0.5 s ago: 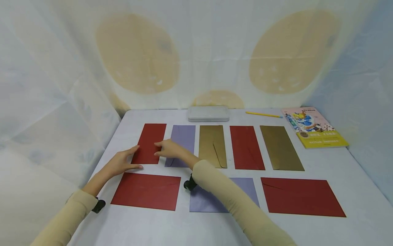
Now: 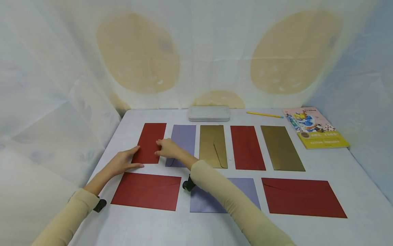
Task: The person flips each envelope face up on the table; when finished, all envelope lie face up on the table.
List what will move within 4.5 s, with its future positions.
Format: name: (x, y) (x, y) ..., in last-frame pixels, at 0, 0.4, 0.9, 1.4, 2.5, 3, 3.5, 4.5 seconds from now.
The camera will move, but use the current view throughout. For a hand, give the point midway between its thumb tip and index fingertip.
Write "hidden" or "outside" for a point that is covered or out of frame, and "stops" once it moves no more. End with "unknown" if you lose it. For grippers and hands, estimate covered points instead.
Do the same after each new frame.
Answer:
left hand: (142, 156) (143, 156) (143, 156) (143, 156) (147, 156) (151, 158) (150, 156) (141, 150)
right hand: (156, 147) (155, 145) (155, 145) (156, 145) (153, 128) stops

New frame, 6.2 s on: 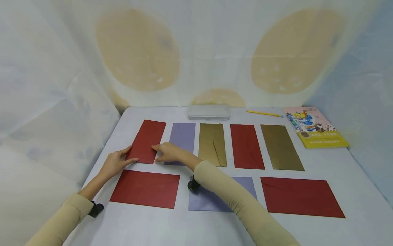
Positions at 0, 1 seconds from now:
left hand: (135, 153) (144, 159)

